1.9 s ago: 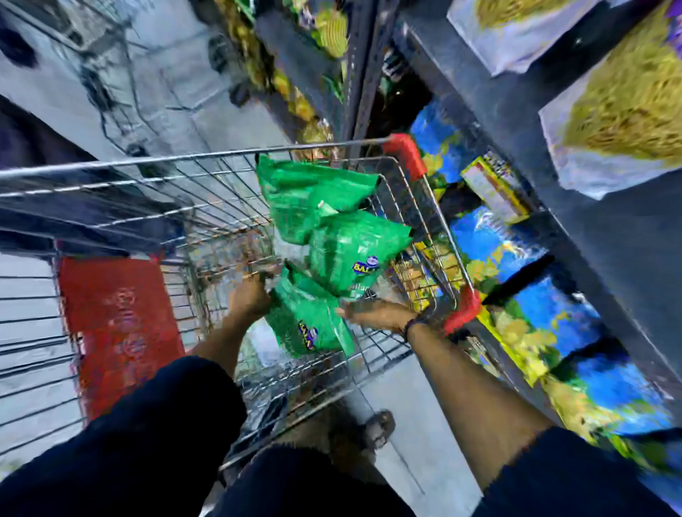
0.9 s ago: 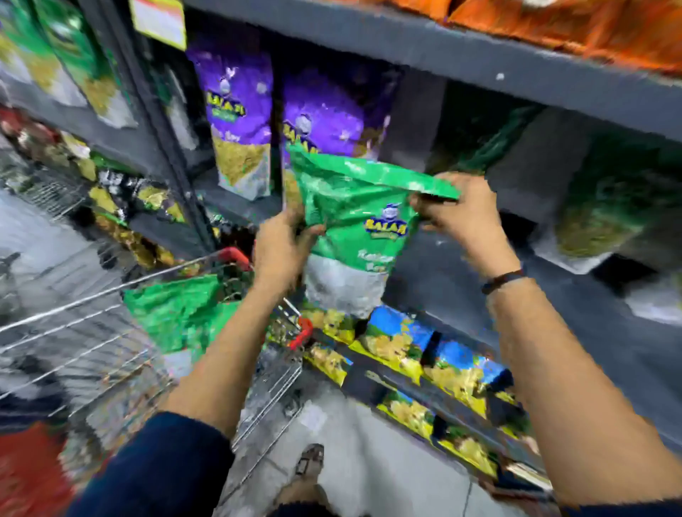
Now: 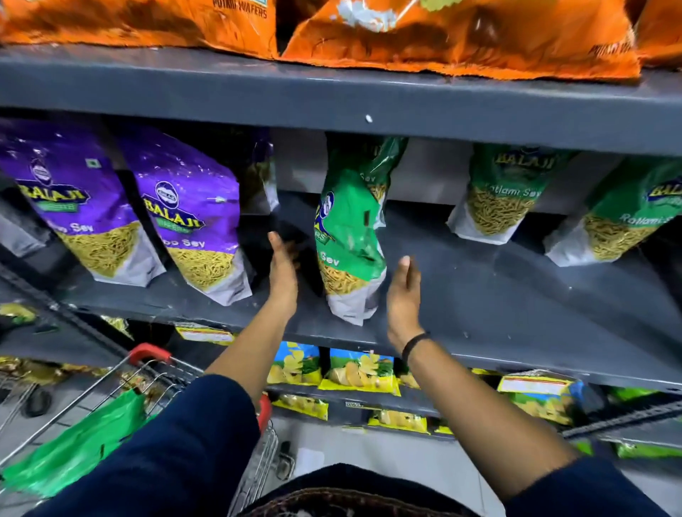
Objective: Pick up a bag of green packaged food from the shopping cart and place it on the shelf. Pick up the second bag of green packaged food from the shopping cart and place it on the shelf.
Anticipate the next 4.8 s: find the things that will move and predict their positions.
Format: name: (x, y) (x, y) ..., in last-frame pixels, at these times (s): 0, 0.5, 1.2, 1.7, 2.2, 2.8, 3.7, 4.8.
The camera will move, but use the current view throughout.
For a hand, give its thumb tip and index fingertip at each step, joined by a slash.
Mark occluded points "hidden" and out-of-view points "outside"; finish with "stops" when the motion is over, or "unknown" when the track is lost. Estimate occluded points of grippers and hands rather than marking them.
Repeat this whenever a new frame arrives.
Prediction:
green Balaji snack bag: (350, 247) (354, 215) (340, 219) stops
green Balaji snack bag: (158, 452) (158, 452) (158, 452) (171, 470) (139, 446) (495, 301) (520, 251) (521, 230)
left hand: (269, 231)/(300, 241) (324, 236)/(328, 245) (138, 435)/(152, 435) (159, 469)/(148, 468) (106, 462)/(97, 480) (454, 289)/(415, 278) (453, 210)/(465, 237) (488, 216)/(472, 242)
right hand: (401, 261)/(402, 257) (401, 227)/(381, 239) (227, 381)/(221, 386) (179, 439)/(189, 426) (157, 429)/(174, 400) (535, 290)/(543, 265) (583, 273)/(557, 271) (571, 256)/(540, 266)

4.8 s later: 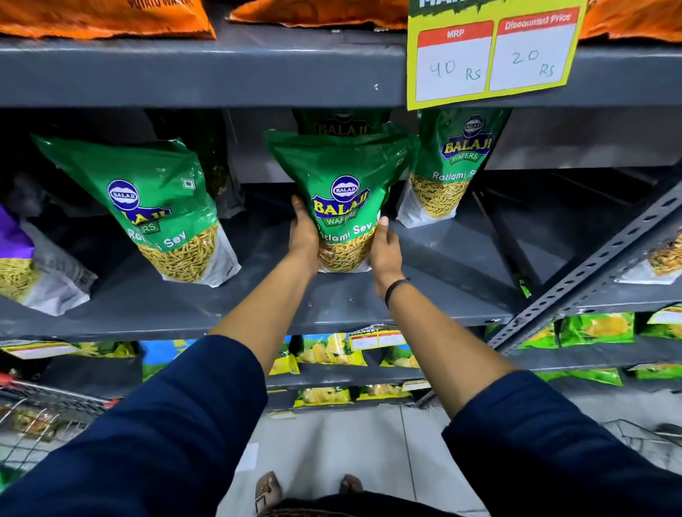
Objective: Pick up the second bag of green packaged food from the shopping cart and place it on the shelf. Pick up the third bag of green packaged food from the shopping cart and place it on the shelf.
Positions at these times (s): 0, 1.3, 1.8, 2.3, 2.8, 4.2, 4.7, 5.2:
green Balaji snack bag: hidden outside outside (37, 366) (403, 242) (464, 197) (471, 198) (471, 198)
left hand: (295, 188)/(311, 215) outside outside outside (364, 246)/(339, 243) (426, 200)/(426, 207) (391, 258)/(395, 265) (302, 238)/(304, 240)
right hand: (379, 216)/(370, 229) outside outside (71, 312)/(69, 299) (459, 185)/(461, 173) (492, 236)/(476, 235) (480, 268)/(477, 268) (345, 275)/(373, 231)

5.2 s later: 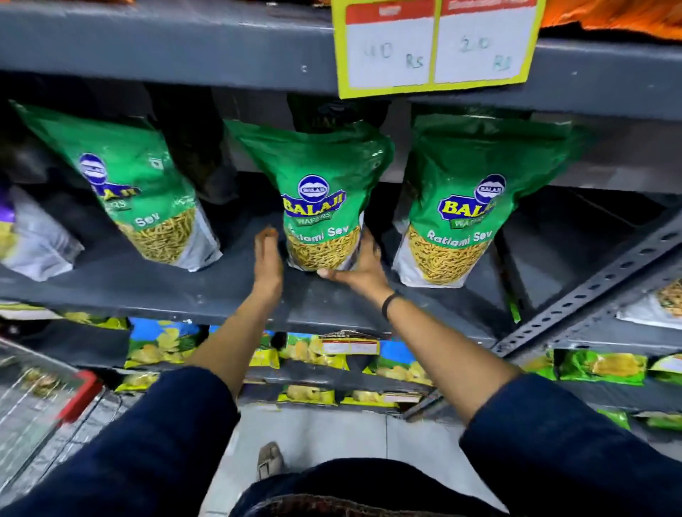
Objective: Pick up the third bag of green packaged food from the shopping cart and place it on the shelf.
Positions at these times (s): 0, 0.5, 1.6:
green Balaji snack bag: (133, 192) (133, 192) (117, 192)
green Balaji snack bag: (318, 198) (306, 206) (318, 209)
left hand: (279, 232)/(284, 234) (274, 241)/(290, 239) (117, 240)/(147, 241)
right hand: (317, 275)/(356, 232) (303, 280)/(351, 241) (167, 271)/(213, 243)

